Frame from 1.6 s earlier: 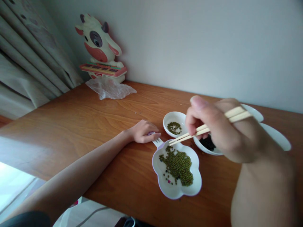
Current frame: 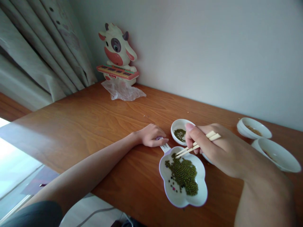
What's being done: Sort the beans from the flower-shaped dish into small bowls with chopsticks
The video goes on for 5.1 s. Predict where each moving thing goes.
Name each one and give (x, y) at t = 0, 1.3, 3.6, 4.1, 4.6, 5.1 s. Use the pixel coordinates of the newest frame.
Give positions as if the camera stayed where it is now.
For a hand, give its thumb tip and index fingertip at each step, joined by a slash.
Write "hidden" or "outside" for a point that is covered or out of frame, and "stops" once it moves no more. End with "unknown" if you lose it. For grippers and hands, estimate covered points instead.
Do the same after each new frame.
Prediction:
pair of wooden chopsticks: (196, 146) (190, 146) (204, 149) (200, 149) stops
right hand: (186, 131)/(195, 151) (179, 131)/(192, 154) (191, 128)/(203, 155) (188, 128)/(200, 153) (185, 129)/(198, 154) (187, 133)/(202, 156)

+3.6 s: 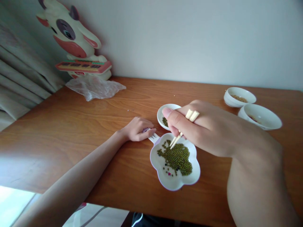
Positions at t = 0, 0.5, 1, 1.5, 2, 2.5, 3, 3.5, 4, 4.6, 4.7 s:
pair of wooden chopsticks: (182, 132) (179, 133) (176, 134) (179, 134) (179, 135) (178, 134) stops
right hand: (164, 113)/(184, 138) (161, 113)/(181, 137) (158, 116)/(180, 139) (164, 119)/(185, 139) (162, 117)/(184, 141) (160, 117)/(183, 138) (158, 116)/(182, 139) (157, 117)/(180, 138) (157, 121)/(182, 142) (156, 118)/(183, 142) (157, 118)/(183, 141)

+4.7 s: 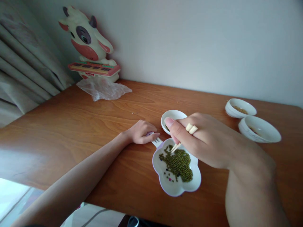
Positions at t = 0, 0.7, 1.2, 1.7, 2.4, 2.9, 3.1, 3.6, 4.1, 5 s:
pair of wooden chopsticks: (182, 140) (185, 142) (217, 176) (212, 180) (216, 180) (213, 184) (210, 184) (211, 190) stops
left hand: (158, 136)/(150, 138) (158, 136)/(152, 138) (158, 136)/(150, 139) (157, 136)/(151, 139) (149, 153)/(149, 144) (148, 156)/(148, 146) (148, 161)/(147, 146) (151, 182)/(149, 157) (151, 174)/(149, 149) (151, 173)/(152, 150)
right hand: (167, 124)/(188, 147) (171, 123)/(190, 148) (240, 164)/(212, 177) (259, 196)/(224, 191) (228, 182)/(219, 168) (224, 178)/(214, 165) (222, 177)/(213, 166) (219, 186)/(211, 175) (223, 187)/(212, 186) unknown

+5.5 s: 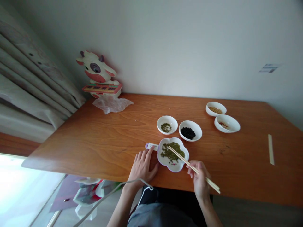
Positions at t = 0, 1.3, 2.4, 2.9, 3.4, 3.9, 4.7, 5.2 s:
pair of wooden chopsticks: (193, 168) (188, 168) (192, 146) (180, 128) (180, 131) (199, 153) (193, 167) (190, 166)
right hand: (195, 166)/(192, 160) (188, 169)/(185, 163) (187, 143)/(189, 136) (179, 118)/(178, 131) (179, 118)/(178, 134) (219, 150)/(195, 154) (191, 166)/(190, 158) (187, 165)/(186, 158)

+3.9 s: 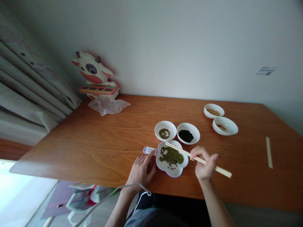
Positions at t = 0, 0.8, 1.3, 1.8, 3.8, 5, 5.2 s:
pair of wooden chopsticks: (196, 158) (191, 171) (188, 170) (187, 171) (193, 171) (197, 172) (198, 173)
right hand: (217, 155)/(192, 158) (189, 170)/(187, 162) (185, 169)/(184, 161) (184, 170)/(182, 161) (189, 167)/(190, 158) unknown

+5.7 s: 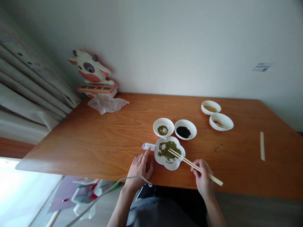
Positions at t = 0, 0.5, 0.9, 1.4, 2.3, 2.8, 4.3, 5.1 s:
pair of wooden chopsticks: (195, 166) (196, 169) (191, 169) (184, 164) (188, 166) (189, 164) (200, 168) (198, 171)
right hand: (199, 164)/(196, 158) (197, 167)/(196, 160) (191, 167)/(189, 161) (191, 162)/(181, 166) (194, 162)/(185, 164) (197, 163)/(185, 162) (206, 164)/(194, 167) (215, 172)/(193, 168)

